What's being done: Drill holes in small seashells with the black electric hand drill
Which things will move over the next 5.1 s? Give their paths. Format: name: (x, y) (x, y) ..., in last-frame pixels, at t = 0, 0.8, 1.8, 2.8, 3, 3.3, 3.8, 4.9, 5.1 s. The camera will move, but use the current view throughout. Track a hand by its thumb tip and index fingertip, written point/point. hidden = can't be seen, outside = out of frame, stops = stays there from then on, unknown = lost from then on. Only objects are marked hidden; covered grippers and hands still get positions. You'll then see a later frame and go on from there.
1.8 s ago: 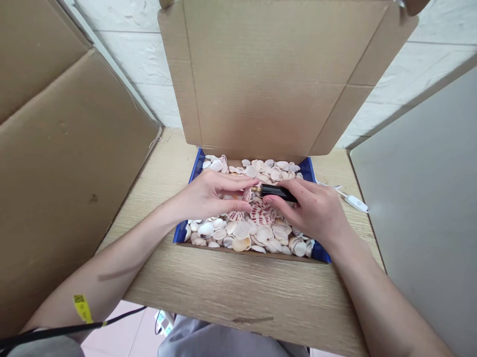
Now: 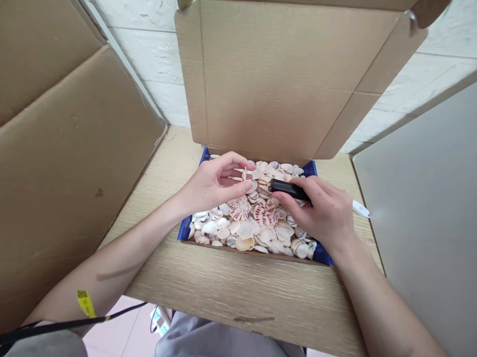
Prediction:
left hand: (255, 188)/(254, 172) (252, 178)/(262, 163) (251, 177)/(259, 158) (256, 191)/(262, 175) (255, 187)/(263, 174) (254, 188)/(264, 177) (252, 181)/(263, 172) (252, 187)/(263, 182) (253, 186)/(263, 180)
right hand: (275, 193)/(289, 185) (276, 189)/(290, 180) (279, 186)/(291, 175) (284, 186)/(290, 173) (282, 186)/(287, 173) stops

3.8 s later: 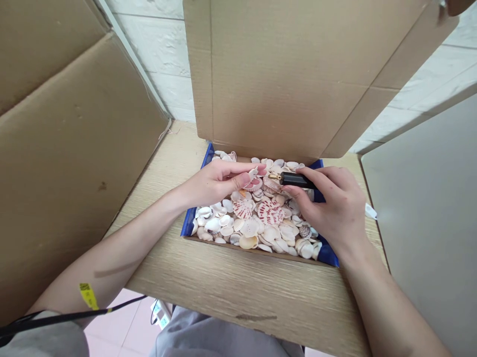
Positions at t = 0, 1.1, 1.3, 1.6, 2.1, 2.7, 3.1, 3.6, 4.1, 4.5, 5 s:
left hand: (259, 178)/(270, 169) (259, 184)/(269, 179) (260, 183)/(270, 178) (261, 187)/(270, 181) (262, 182)/(269, 174) (261, 183)/(269, 181) (259, 176)/(269, 178) (259, 174)/(268, 178) (261, 177)/(269, 180) (262, 186)/(270, 180) (261, 192)/(270, 175)

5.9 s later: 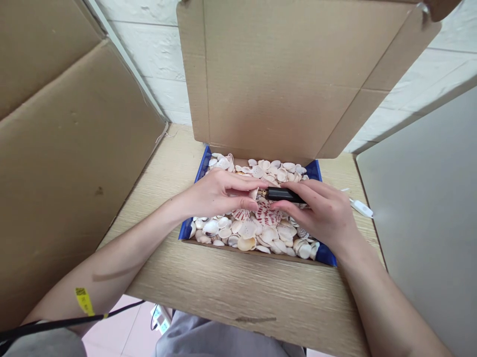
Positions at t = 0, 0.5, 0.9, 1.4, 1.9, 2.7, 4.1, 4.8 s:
black electric hand drill: (285, 195) (284, 195) (285, 192) (291, 185) (291, 186) (296, 182) stops
small white seashell: (253, 194) (255, 192) (253, 185) (249, 178) (249, 180) (253, 181) (254, 184) (253, 179)
left hand: (259, 208)/(274, 186) (261, 202)/(272, 182) (260, 200)/(269, 176) (255, 177)/(263, 163) (254, 179)/(261, 166) (261, 185)/(265, 173) (258, 190)/(264, 180) (259, 190)/(265, 164)
right hand: (272, 204)/(282, 188) (274, 203)/(284, 189) (275, 199)/(286, 187) (280, 190)/(293, 179) (280, 192)/(291, 180) (285, 187)/(296, 173) (291, 186)/(294, 174) (282, 188)/(292, 173)

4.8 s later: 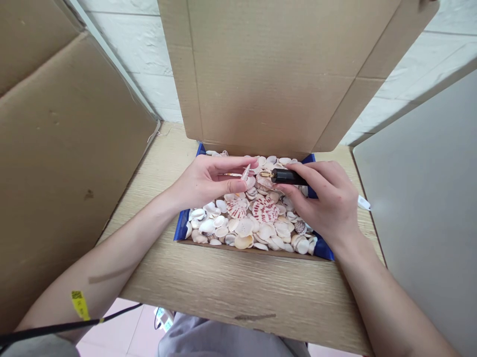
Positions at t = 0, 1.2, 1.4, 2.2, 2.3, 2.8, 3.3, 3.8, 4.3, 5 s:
black electric hand drill: (288, 177) (291, 176) (292, 176) (289, 179) (287, 183) (290, 181) (286, 185) (285, 184) (282, 190) (287, 184)
small white seashell: (246, 176) (247, 175) (247, 178) (247, 177) (246, 177) (247, 180) (248, 183) (249, 184) (252, 185) (244, 168)
left hand: (252, 187)/(259, 160) (256, 180)/(259, 164) (256, 179)/(262, 168) (255, 185)/(260, 171) (255, 186)/(260, 168) (255, 190)/(259, 169) (256, 197)/(263, 173) (256, 199)/(264, 174) (257, 199)/(268, 176) (250, 173)/(253, 155)
right hand: (277, 184)/(286, 168) (286, 179)/(289, 166) (288, 178)/(292, 165) (278, 185)/(288, 171) (274, 188)/(285, 175) (279, 186)/(289, 173) (273, 192)/(283, 179) (275, 191)/(284, 177) (270, 197)/(279, 185) (274, 190)/(284, 179)

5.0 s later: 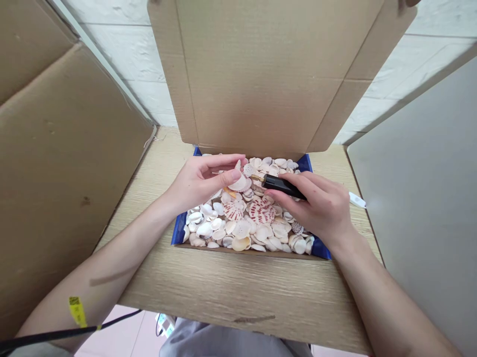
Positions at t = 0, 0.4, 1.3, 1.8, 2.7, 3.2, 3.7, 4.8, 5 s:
small white seashell: (238, 171) (238, 173) (237, 176) (236, 175) (238, 180) (240, 184) (239, 182) (238, 179) (239, 178)
left hand: (244, 175)/(247, 157) (243, 176)/(252, 158) (243, 178)/(251, 162) (242, 175)/(249, 161) (245, 183)/(252, 168) (247, 187)/(255, 177) (245, 187)/(255, 169) (246, 183)/(253, 168) (246, 183)/(254, 167)

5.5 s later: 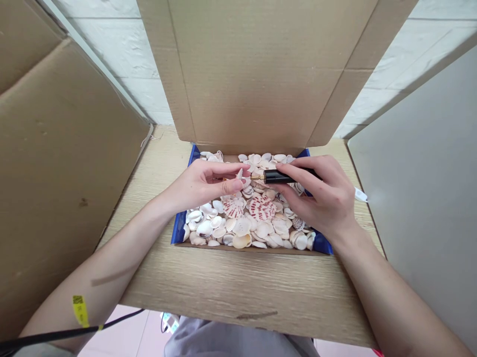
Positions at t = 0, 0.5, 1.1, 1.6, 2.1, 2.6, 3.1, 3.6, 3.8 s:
black electric hand drill: (281, 177) (277, 183) (277, 181) (275, 186) stops
small white seashell: (239, 176) (241, 179) (241, 181) (244, 185) stops
left hand: (250, 185)/(253, 168) (249, 190)/(254, 167) (249, 195)/(255, 169) (251, 199)/(260, 174) (255, 199)/(260, 175) (252, 194)/(259, 174) (252, 194)/(256, 168) (251, 199)/(257, 169) (251, 199)/(258, 169)
right hand: (276, 182)/(277, 169) (268, 190)/(272, 172) (272, 187)/(273, 172) (267, 194)/(271, 176) stops

